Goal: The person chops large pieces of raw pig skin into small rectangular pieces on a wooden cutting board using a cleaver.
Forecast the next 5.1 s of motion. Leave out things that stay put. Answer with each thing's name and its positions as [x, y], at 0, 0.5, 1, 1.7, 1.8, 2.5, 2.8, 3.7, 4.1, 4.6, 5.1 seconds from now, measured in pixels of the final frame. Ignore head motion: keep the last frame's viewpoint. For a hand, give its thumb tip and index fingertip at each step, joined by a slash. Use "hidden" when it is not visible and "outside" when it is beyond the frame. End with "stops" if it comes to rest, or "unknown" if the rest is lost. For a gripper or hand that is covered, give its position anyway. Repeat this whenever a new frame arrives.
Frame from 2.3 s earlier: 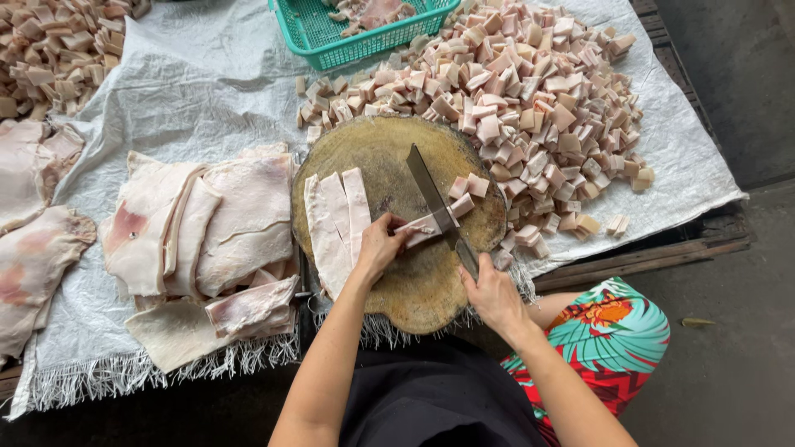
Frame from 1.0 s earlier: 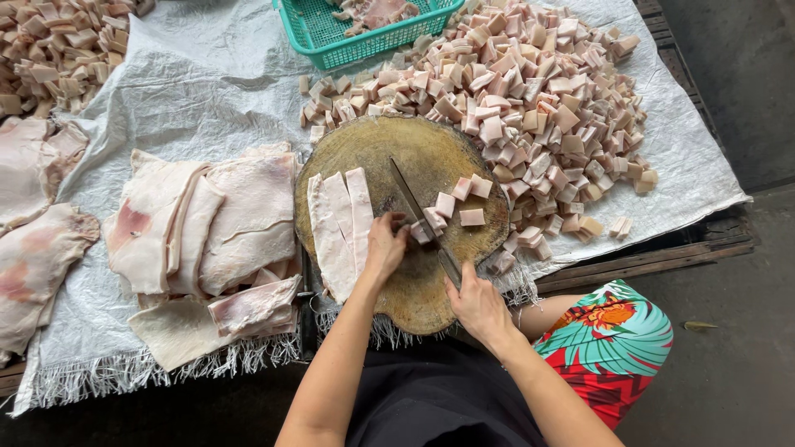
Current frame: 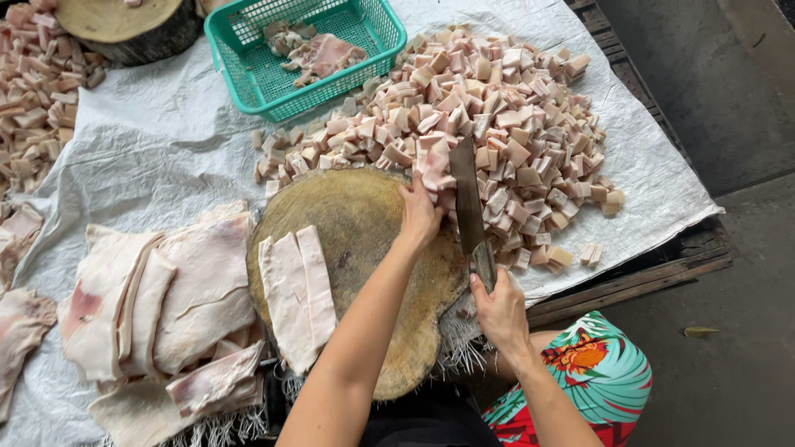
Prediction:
steel cleaver: [471, 209] [473, 212] [452, 254] [454, 255] [452, 255] [418, 247] [426, 196] [397, 266] [435, 232] [407, 262] [393, 277]
long pig skin strip: [317, 283] [317, 283] [316, 299] [374, 290] [377, 282] [366, 284] [382, 282] [377, 296] [375, 299] [365, 306] [373, 305]
left hand: [441, 208]/[413, 167] [334, 187]/[332, 165] [320, 241]/[308, 233] [344, 290]/[336, 288] [344, 299]/[335, 289] [340, 292]/[338, 281] [355, 292]/[353, 281] [354, 295]/[353, 286] [352, 301]/[351, 292] [349, 305]/[347, 299] [360, 299]/[354, 295]
right hand: [474, 277]/[484, 273] [482, 288]/[488, 292] [468, 324]/[486, 317] [470, 327]/[486, 319] [468, 324]/[486, 316] [445, 308]/[460, 303] [448, 302]/[462, 286] [429, 325]/[445, 316] [453, 318]/[463, 312] [439, 325]/[451, 324] [421, 336]/[437, 330]

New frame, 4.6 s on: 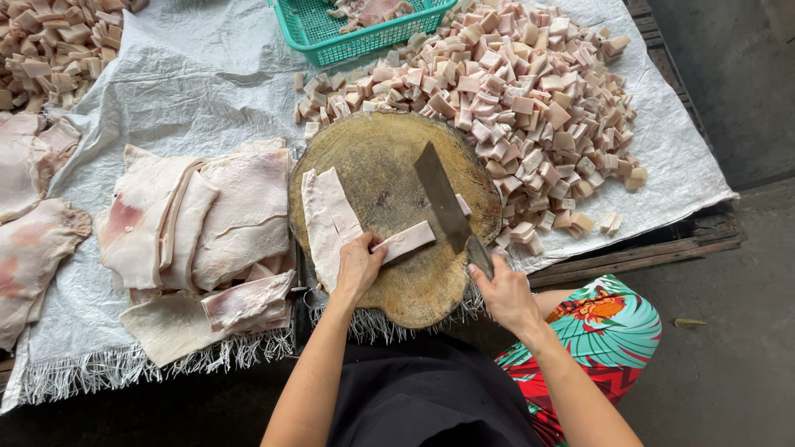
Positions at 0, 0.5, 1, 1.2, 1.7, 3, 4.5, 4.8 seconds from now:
steel cleaver: [447, 206] [431, 221] [448, 156] [425, 221] [416, 194] [482, 172] [434, 199] [453, 188]
long pig skin strip: [404, 242] [412, 242] [420, 229] [416, 236] [415, 233] hidden hidden hidden
long pig skin strip: [340, 215] [340, 215] [340, 215] [340, 215] [340, 215] [357, 230] [396, 231] [397, 233]
left hand: [382, 246]/[380, 242] [393, 242]/[387, 239] [402, 234]/[400, 231] [400, 234]/[398, 231] [402, 234]/[397, 232] [351, 164]/[326, 146] [357, 247]/[352, 236] [366, 245]/[364, 236]
right hand: [473, 265]/[481, 269] [452, 276]/[467, 274] [467, 260]/[479, 255] [449, 276]/[466, 272] [444, 276]/[458, 267] [499, 247]/[507, 241] [457, 252]/[471, 245] [480, 253]/[489, 248]

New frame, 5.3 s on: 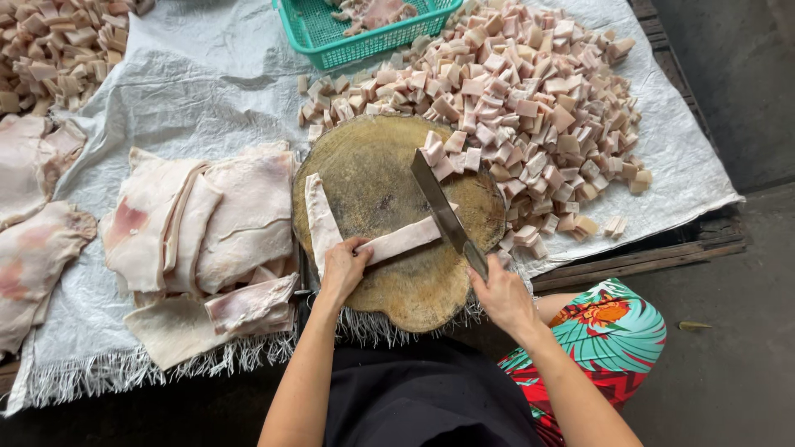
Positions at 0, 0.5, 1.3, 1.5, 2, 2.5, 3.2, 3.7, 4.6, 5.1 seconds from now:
steel cleaver: [443, 211] [435, 189] [427, 221] [441, 209] [424, 218] [432, 167] [465, 193] [467, 190] [463, 211] [462, 214]
long pig skin strip: [404, 238] [411, 239] [409, 243] [405, 241] [412, 240] [417, 239] [422, 234] hidden hidden hidden
tapered pig skin strip: [323, 231] [323, 231] [323, 231] [323, 231] [323, 231] [323, 231] [323, 231] [323, 231] [367, 209] [386, 251]
left hand: [369, 249]/[367, 241] [383, 248]/[380, 244] [386, 246]/[382, 243] [390, 245]/[388, 240] [400, 236]/[394, 233] [403, 238]/[400, 234] [431, 239]/[399, 206] [373, 185]/[376, 157] [359, 202]/[351, 180] [353, 247]/[345, 252]
right hand: [470, 269]/[484, 265] [461, 267]/[476, 260] [454, 280]/[470, 273] [469, 268]/[480, 273] [450, 275]/[465, 268] [460, 271]/[472, 263] [488, 243]/[486, 254] [489, 263]/[498, 260] [491, 270]/[505, 262] [487, 273]/[499, 258]

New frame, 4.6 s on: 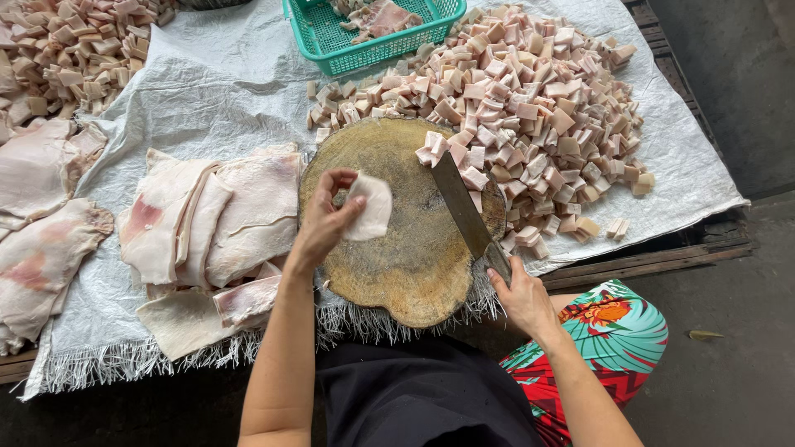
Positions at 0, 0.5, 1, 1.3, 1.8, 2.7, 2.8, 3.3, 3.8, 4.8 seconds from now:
steel cleaver: [465, 212] [463, 215] [430, 223] [444, 192] [429, 220] [447, 198] [449, 171] [432, 216] [450, 155] [412, 237]
tapered pig skin strip: [366, 206] [389, 251] [390, 253] [395, 252] [395, 251] [399, 241] [404, 239] [397, 245] [408, 239] [381, 257]
left hand: [361, 201]/[354, 180] [357, 247]/[350, 252] [363, 260]/[356, 267] [372, 253]/[368, 254] [371, 252]/[367, 254] [387, 238]/[381, 242] [393, 235]/[387, 239] [388, 240]/[379, 235] [381, 240]/[376, 238] [372, 237]/[388, 213]
right hand: [491, 271]/[505, 263] [486, 273]/[499, 259] [455, 281]/[471, 275] [473, 261]/[484, 259] [457, 277]/[471, 275] [473, 263]/[483, 260] [472, 256]/[484, 249] [460, 273]/[470, 276] [468, 263]/[479, 255] [440, 295]/[451, 277]

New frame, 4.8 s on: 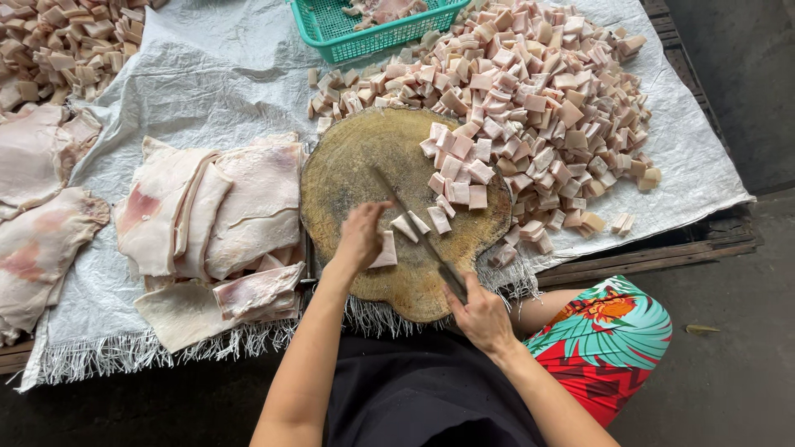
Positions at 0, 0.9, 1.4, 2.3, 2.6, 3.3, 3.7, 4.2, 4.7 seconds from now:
steel cleaver: [417, 231] [423, 209] [453, 193] [406, 230] [404, 212] [447, 204] [418, 203] [415, 215] [412, 228]
tapered pig skin strip: [384, 250] [362, 249] [376, 252] [404, 244] [401, 250] [396, 244] [404, 231] [402, 235] [372, 266]
left hand: [375, 229]/[391, 205] [418, 243]/[407, 226] [384, 214]/[372, 195] [389, 235]/[383, 229] [394, 245]/[393, 234] [388, 265]/[391, 231] [410, 245]/[394, 224] [405, 249]/[395, 228] [346, 267]/[382, 246]
right hand: [445, 289]/[456, 272] [453, 267]/[467, 267] [477, 270]/[482, 267] [435, 288]/[452, 278] [431, 267]/[443, 272] [470, 280]/[474, 279] [446, 276]/[458, 268] [446, 271]/[457, 272] [451, 290]/[461, 284]

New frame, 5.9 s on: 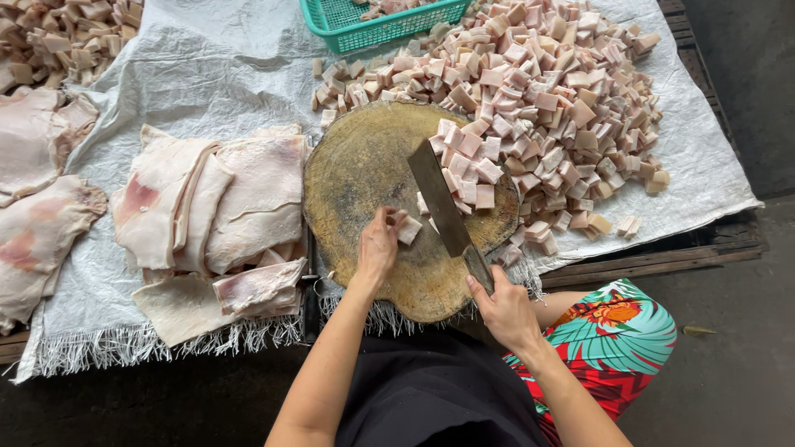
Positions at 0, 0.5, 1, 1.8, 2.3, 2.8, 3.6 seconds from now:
steel cleaver: [443, 209] [415, 218] [526, 188] [475, 73] [489, 71] [429, 169] [451, 194]
pig skin slab with red patch: [155, 197] [155, 197] [155, 197] [155, 197] [155, 197] [155, 197] [166, 178]
bunch of chopped pig skin pieces: [466, 169] [466, 169] [468, 178] [443, 71] [417, 70] hidden hidden
left hand: [394, 224]/[392, 211] [395, 222]/[391, 212] [462, 251]/[420, 200] [423, 109]/[425, 61] [391, 91]/[358, 51] [318, 182]/[315, 169] [142, 241]/[154, 216]
right hand: [469, 278]/[478, 274] [446, 279]/[463, 274] [520, 260]/[533, 264] [473, 137]/[486, 144] [488, 140]/[492, 146] [452, 229]/[458, 240] [462, 257]/[482, 252]

